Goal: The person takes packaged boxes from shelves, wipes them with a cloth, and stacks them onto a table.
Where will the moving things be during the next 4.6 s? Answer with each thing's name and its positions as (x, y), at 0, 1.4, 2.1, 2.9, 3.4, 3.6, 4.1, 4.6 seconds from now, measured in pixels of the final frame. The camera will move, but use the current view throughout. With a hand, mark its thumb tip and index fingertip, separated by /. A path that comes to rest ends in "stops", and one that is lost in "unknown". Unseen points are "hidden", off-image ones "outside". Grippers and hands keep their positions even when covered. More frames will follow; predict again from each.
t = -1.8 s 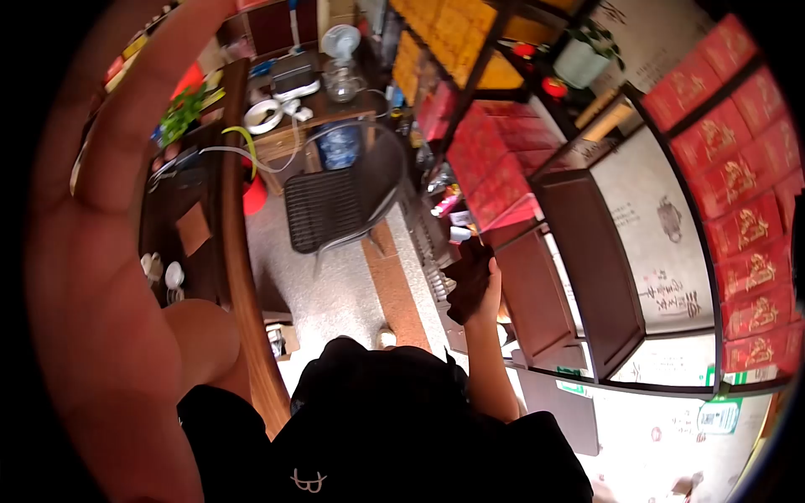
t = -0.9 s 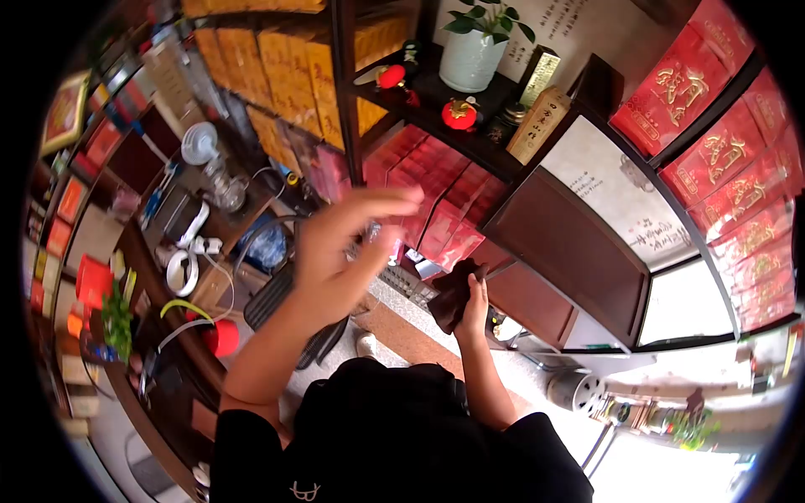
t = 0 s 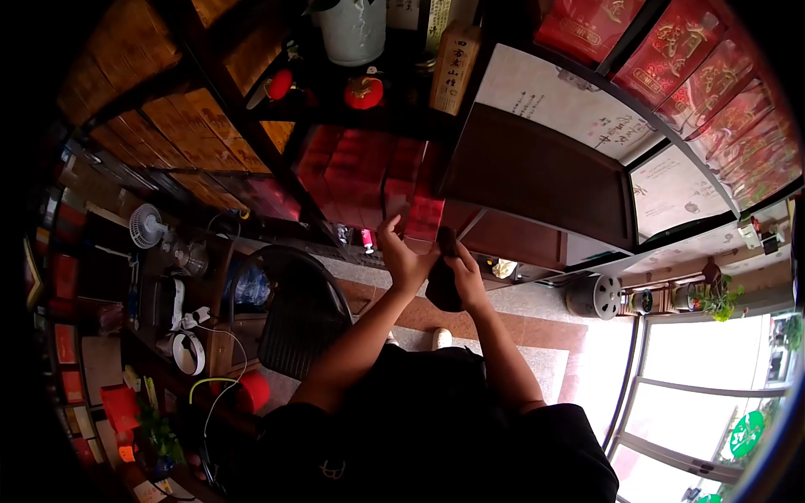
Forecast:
dark brown cloth: (443, 277) (609, 243) (587, 221) (600, 222) (554, 259) (624, 255) (580, 266) (568, 264)
clear box of red packets: (425, 201) (502, 268) (547, 249) (530, 249) (537, 237) (529, 236) (545, 230) (542, 228)
left hand: (438, 238)/(414, 221) (498, 294)/(492, 243) (487, 267)/(517, 259) (518, 291)/(515, 264) (504, 266)/(513, 259) (518, 264)/(515, 250) (533, 253)/(546, 248) (518, 257)/(538, 250)
right hand: (447, 258)/(445, 237) (597, 232)/(613, 212) (561, 239)/(575, 215) (574, 227)/(588, 205) (533, 298)/(549, 270) (607, 281)/(616, 264) (578, 306)/(582, 283) (546, 307)/(555, 292)

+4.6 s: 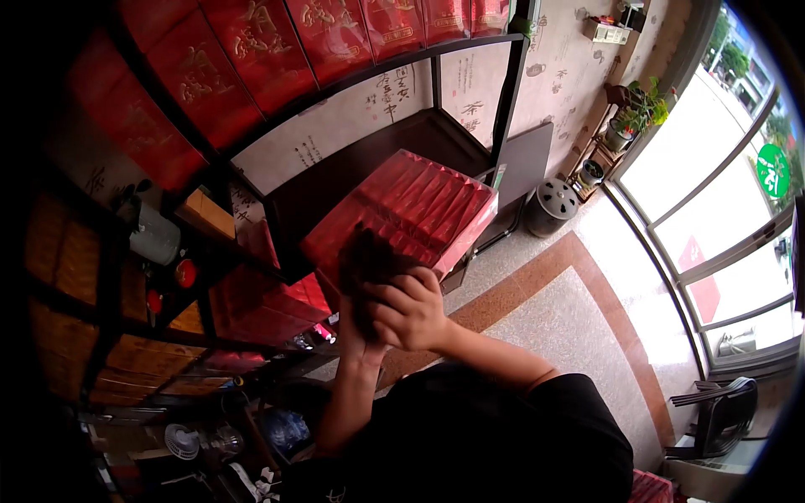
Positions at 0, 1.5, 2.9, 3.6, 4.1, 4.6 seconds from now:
dark brown cloth: (370, 264) (502, 186) (501, 162) (452, 186) (353, 233) (335, 255)
clear box of red packets: (402, 224) (402, 210) (400, 219) (379, 222) (380, 230) (384, 244)
left hand: (344, 288)/(362, 265) (376, 308)/(356, 275) (348, 245)/(327, 219) (339, 273)/(329, 264) (346, 287)/(372, 271) (342, 318)/(369, 297)
right hand: (381, 311)/(379, 293) (523, 151)/(499, 154) (528, 155)/(515, 143) (462, 186)/(460, 175) (356, 254)/(344, 225) (342, 288)/(324, 257)

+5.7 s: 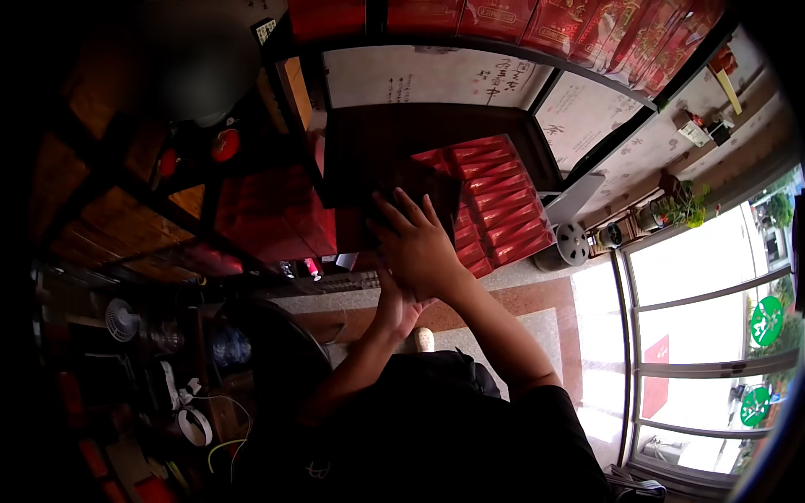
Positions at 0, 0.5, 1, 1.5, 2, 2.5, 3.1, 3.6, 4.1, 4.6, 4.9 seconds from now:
dark brown cloth: (409, 201) (409, 247) (494, 191) (458, 179) (454, 172) (461, 189) (510, 225) (466, 238) (494, 230) (548, 227) (536, 255)
clear box of red packets: (459, 214) (458, 204) (454, 213) (453, 217) (455, 218) (459, 218) (465, 212) (488, 201) (478, 199) (466, 217) (457, 229)
left hand: (384, 254)/(418, 249) (359, 254)/(407, 244) (390, 256)/(410, 250) (377, 256)/(406, 252) (392, 262)/(401, 249) (399, 265)/(406, 251) (406, 255)/(413, 241) (405, 235)/(441, 231) (405, 236)/(434, 229) (409, 260)/(419, 242) (417, 302)/(405, 252)
right hand: (384, 245)/(377, 213) (425, 297)/(414, 286) (471, 206)/(484, 177) (437, 202)/(447, 165) (433, 195)/(439, 161) (450, 209)/(457, 177) (503, 255)/(502, 232) (464, 273)/(463, 254) (473, 270)/(470, 255) (565, 229)/(556, 209) (549, 221)/(538, 227)

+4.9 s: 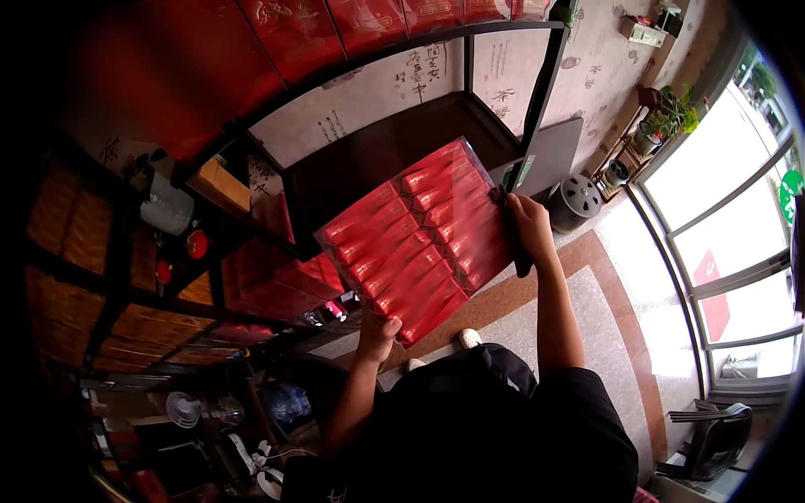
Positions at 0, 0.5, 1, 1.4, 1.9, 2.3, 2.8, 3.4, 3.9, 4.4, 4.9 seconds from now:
dark brown cloth: (514, 233) (490, 212) (480, 217) (372, 239) (355, 247) (446, 162) (370, 286) (361, 250) (488, 211) (548, 193) (512, 221)
clear box of red packets: (419, 239) (433, 267) (426, 272) (447, 225) (414, 224) (408, 236) (416, 213) (413, 213) (402, 224) (427, 219) (419, 213)
left hand: (398, 322)/(381, 278) (412, 338)/(395, 289) (413, 342)/(393, 295) (419, 319)/(390, 271) (391, 305)/(376, 267) (389, 299)/(371, 259) (333, 285)/(365, 269) (348, 275)/(372, 257) (364, 283)/(349, 254) (367, 270)/(361, 255) (360, 265)/(358, 253)
right hand: (513, 193)/(507, 203) (494, 200)/(487, 200) (484, 209)/(477, 189) (360, 273)/(340, 241) (377, 303)/(355, 287) (423, 182)/(437, 150) (391, 333)/(378, 323) (378, 285)/(360, 266) (479, 176)/(486, 171) (567, 162)/(545, 153) (511, 190)/(522, 176)

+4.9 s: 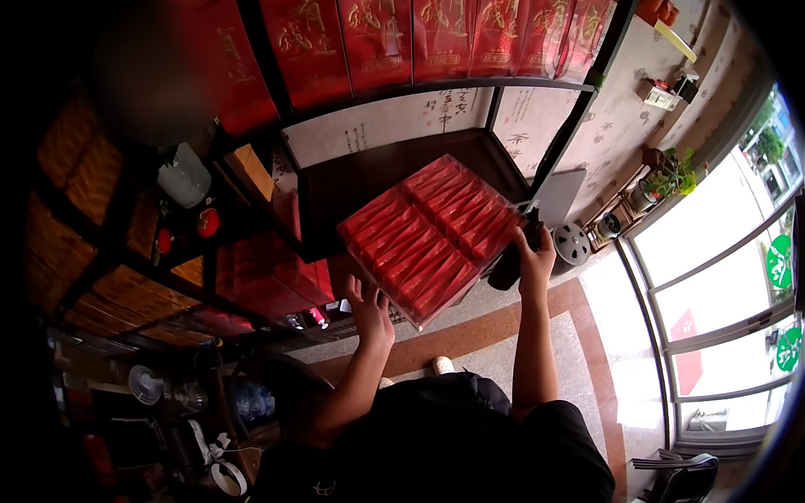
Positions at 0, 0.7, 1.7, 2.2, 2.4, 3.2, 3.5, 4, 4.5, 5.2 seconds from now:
dark brown cloth: (513, 258) (401, 234) (355, 346) (316, 360) (375, 433) (389, 464) outside outside outside outside
clear box of red packets: (430, 236) (429, 247) (375, 254) (290, 311) (299, 321) (397, 485) outside outside outside outside
left hand: (367, 276)/(364, 264) (379, 301)/(395, 286) (353, 361)/(353, 322) (343, 421)/(323, 394) (372, 426)/(365, 408) outside outside outside outside outside
right hand: (517, 229)/(528, 218) (401, 263)/(394, 231) (370, 366)/(346, 349) (361, 400)/(334, 389) (403, 437)/(380, 440) (367, 478)/(333, 473) outside outside outside outside

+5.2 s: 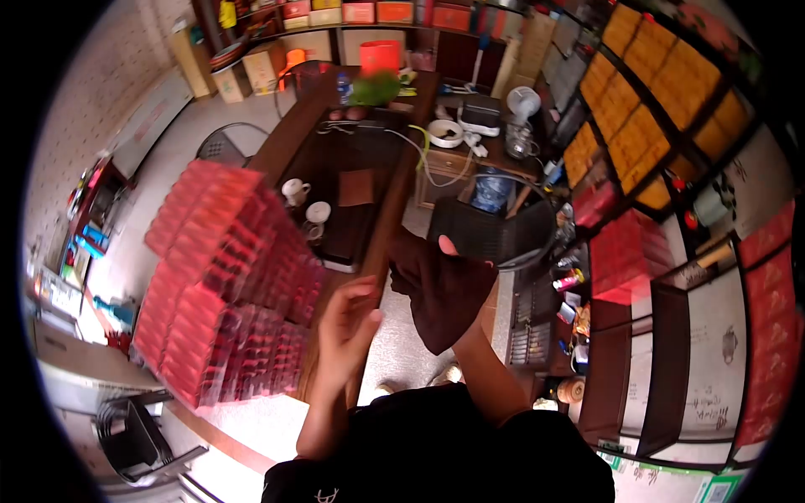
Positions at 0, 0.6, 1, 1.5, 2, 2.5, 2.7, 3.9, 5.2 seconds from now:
dark brown cloth: (438, 289) (616, 325) (620, 301) (620, 257) (627, 298) (643, 288) (624, 254) (693, 349) (667, 344)
clear box of red packets: (623, 287) (623, 287) (623, 287) (623, 287) (623, 287) (619, 292) (607, 299) (631, 342) (613, 389)
left hand: (373, 314)/(365, 290) (621, 286)/(613, 282) (628, 262)/(617, 256) (624, 248)/(621, 256) (640, 277)/(653, 264) (622, 275)/(630, 249) (593, 282)/(605, 265) (661, 284)/(666, 284) (624, 330)/(630, 336)
right hand: (410, 277)/(416, 248) (649, 337)/(623, 309) (637, 318)/(631, 304) (627, 265)/(639, 270) (633, 302)/(634, 303) (625, 279)/(630, 282) (607, 252)/(618, 248) (679, 344)/(692, 338) (661, 333)/(678, 338)

